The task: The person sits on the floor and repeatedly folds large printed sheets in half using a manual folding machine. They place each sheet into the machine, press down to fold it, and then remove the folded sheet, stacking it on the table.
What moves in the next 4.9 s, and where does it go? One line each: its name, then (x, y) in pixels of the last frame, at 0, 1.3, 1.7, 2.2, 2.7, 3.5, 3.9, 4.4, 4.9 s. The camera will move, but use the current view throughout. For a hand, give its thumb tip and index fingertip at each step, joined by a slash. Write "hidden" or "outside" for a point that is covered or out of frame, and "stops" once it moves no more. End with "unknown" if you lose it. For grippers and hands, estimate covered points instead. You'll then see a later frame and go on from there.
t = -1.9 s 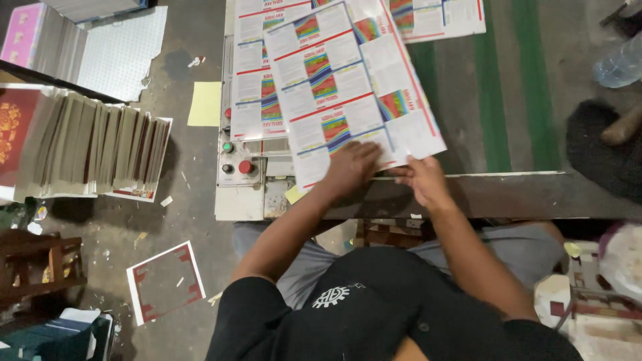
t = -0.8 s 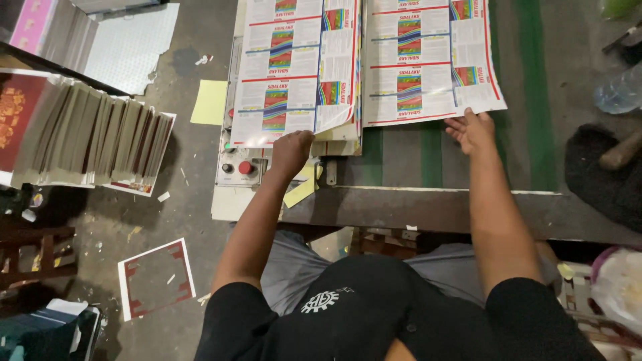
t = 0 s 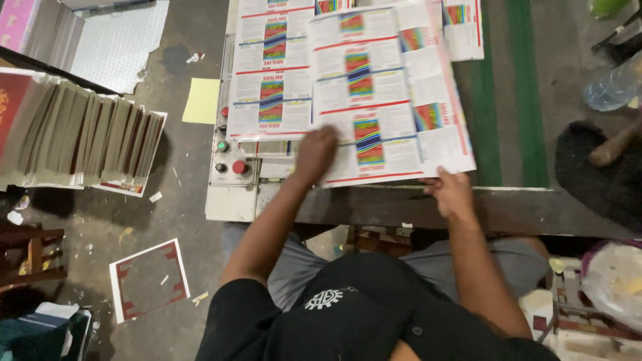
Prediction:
printed label sheet: (386, 92) (427, 52) (427, 52) hidden hidden hidden hidden hidden hidden
printed label sheet: (276, 58) (277, 56) (339, 93) (419, 102) (421, 88) (452, 53) (452, 53) hidden hidden
printed label sheet: hidden hidden (269, 74) (269, 74) (286, 79) (344, 103) (411, 111) (421, 103) (420, 71)
printed label sheet: hidden hidden hidden hidden hidden (270, 75) (270, 75) (287, 76) (284, 67)
left hand: (336, 143)/(336, 135) (286, 97)/(286, 97) (374, 180)/(378, 169) (314, 150)/(304, 128) (302, 141)/(303, 142) (380, 188)/(383, 178) (324, 141)/(310, 119) (303, 127)/(301, 134) (296, 117)/(294, 119)
right hand: (438, 167)/(436, 163) (435, 167)/(438, 158) (391, 169)/(384, 166) (469, 182)/(467, 176) (464, 162)/(460, 157) (399, 173)/(391, 171) (467, 183)/(466, 178) (465, 179)/(464, 174) (464, 144)/(460, 139)

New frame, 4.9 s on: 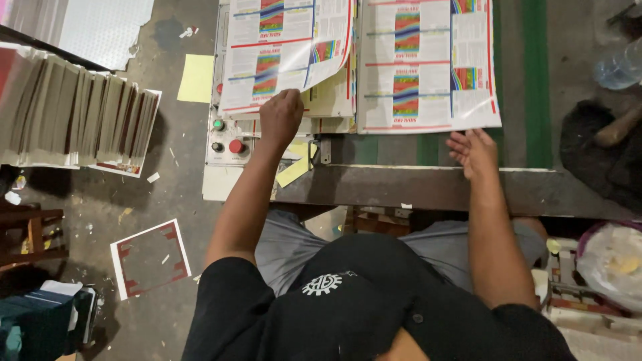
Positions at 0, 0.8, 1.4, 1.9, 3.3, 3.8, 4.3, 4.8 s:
printed label sheet: (428, 52) (471, 31) hidden hidden hidden hidden hidden hidden
printed label sheet: (286, 45) (396, 90) (430, 104) (429, 60) hidden hidden hidden hidden
printed label sheet: hidden (275, 54) (289, 57) (290, 51) (435, 110) (431, 70) (451, 46) (451, 46)
printed label sheet: hidden hidden hidden hidden (294, 58) (292, 53) (326, 65) (374, 98)
left hand: (298, 99)/(296, 102) (340, 124)/(336, 110) (314, 111)/(310, 113) (304, 105)/(305, 108) (316, 118)/(308, 116) (304, 98)/(298, 101) (353, 137)/(359, 125) (349, 139)/(351, 139)
right hand: (471, 131)/(466, 126) (452, 163)/(450, 159) (474, 184)/(472, 180) (466, 146)/(468, 140) (481, 192)/(480, 188) (470, 157)/(471, 151) (413, 167)/(413, 155) (444, 170)/(443, 165)

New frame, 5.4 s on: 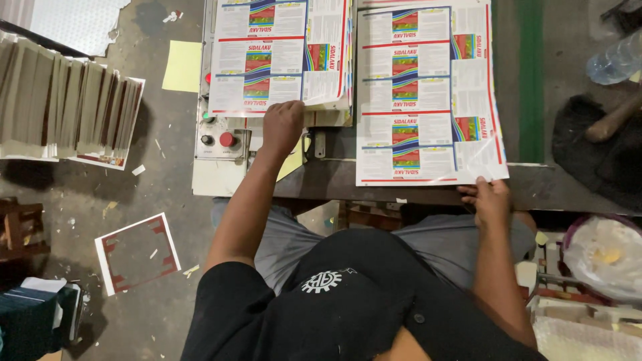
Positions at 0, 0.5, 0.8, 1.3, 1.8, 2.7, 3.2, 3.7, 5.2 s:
printed label sheet: (428, 95) (422, 53) (440, 36) (440, 36) hidden hidden hidden hidden hidden
printed label sheet: (281, 48) (270, 46) (301, 59) (362, 91) (425, 99) (418, 39) outside outside hidden
printed label sheet: hidden hidden (232, 53) (232, 53) (232, 53) (269, 38) (272, 18) (355, 75) outside
printed label sheet: hidden hidden hidden hidden hidden hidden hidden (248, 33) (288, 32)
left hand: (299, 111)/(300, 110) (299, 104)/(298, 102) (347, 135)/(346, 130) (349, 134)/(348, 127) (299, 109)/(291, 89) (293, 113)/(293, 106) (299, 106)/(303, 99) (349, 131)/(350, 121) (322, 114)/(324, 104)
right hand: (480, 176)/(475, 174) (467, 135)/(470, 131) (421, 160)/(419, 151) (434, 158)/(432, 155) (482, 181)/(480, 176) (465, 109)/(463, 104) (426, 135)/(424, 126) (428, 149)/(425, 144) (414, 151)/(412, 143)

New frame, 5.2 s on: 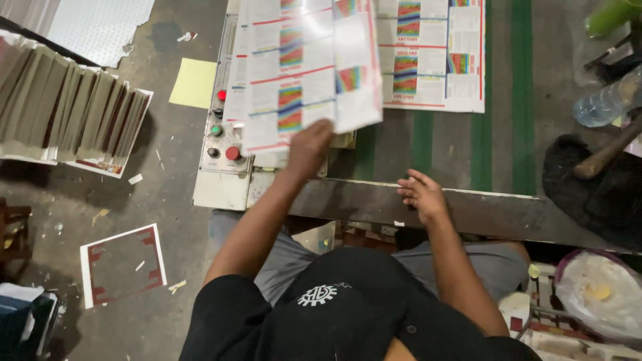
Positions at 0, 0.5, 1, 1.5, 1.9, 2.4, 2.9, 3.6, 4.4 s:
printed label sheet: (311, 60) (375, 108) (434, 121) (429, 69) (455, 50) (455, 50) hidden hidden hidden
printed label sheet: hidden (280, 69) (280, 69) (302, 68) (337, 74) (392, 111) (426, 113) (431, 53) (469, 41)
printed label sheet: hidden hidden hidden hidden (264, 67) (264, 67) (264, 67) (298, 59) (391, 109)
left hand: (330, 136)/(332, 127) (347, 148)/(346, 145) (314, 135)/(308, 120) (301, 126)/(303, 127) (351, 156)/(354, 147) (330, 139)/(332, 130) (318, 143)/(307, 124) (304, 123)/(304, 126) (348, 150)/(349, 144)
right hand: (412, 178)/(410, 171) (428, 180)/(426, 173) (471, 197)/(467, 193) (459, 141)/(456, 137) (415, 178)/(415, 169) (443, 187)/(440, 180) (462, 194)/(461, 188) (456, 123)/(452, 121) (444, 186)/(442, 181)

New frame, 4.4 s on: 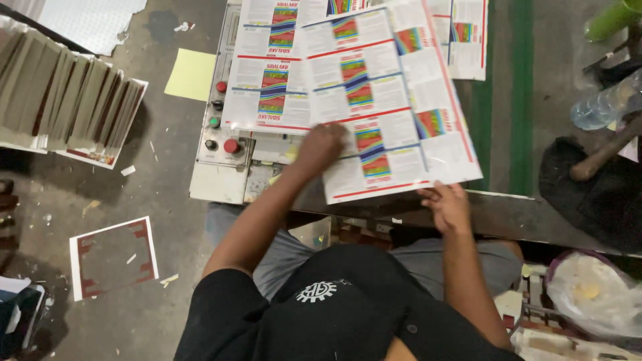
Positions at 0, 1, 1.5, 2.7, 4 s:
printed label sheet: (386, 102) (427, 78) (452, 59) hidden hidden
printed label sheet: (267, 60) (298, 67) (350, 102) (423, 105) (433, 40)
printed label sheet: hidden hidden (258, 67) (299, 78) (438, 131)
left hand: (342, 145)/(343, 138) (303, 127)/(302, 125) (382, 195)/(375, 186) (304, 150)/(299, 148) (314, 150)/(313, 138)
right hand: (436, 182)/(434, 177) (453, 158)/(450, 155) (392, 185)/(384, 179) (450, 175)/(447, 173) (466, 216)/(462, 213)

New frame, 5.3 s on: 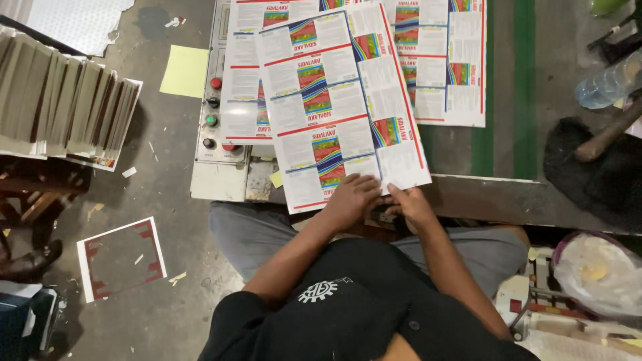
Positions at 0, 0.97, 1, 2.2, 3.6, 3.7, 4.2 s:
printed label sheet: (339, 105) (428, 121) (427, 119) (458, 55) hidden hidden hidden
printed label sheet: (244, 70) (244, 70) (244, 70) (371, 109) (435, 63) stops
printed label sheet: hidden hidden hidden (261, 64) (286, 54) (287, 51) (297, 56)
left hand: (378, 202)/(378, 192) (304, 140)/(305, 125) (304, 138)/(305, 125) (354, 169)/(354, 160) (284, 112)/(281, 113) (284, 107)/(276, 111) (305, 116)/(307, 108)
right hand: (390, 189)/(385, 184) (467, 204)/(465, 198) (466, 202)/(463, 196) (420, 186)/(416, 181) (446, 163)/(445, 156) (436, 173)/(438, 164) (406, 174)/(401, 164)

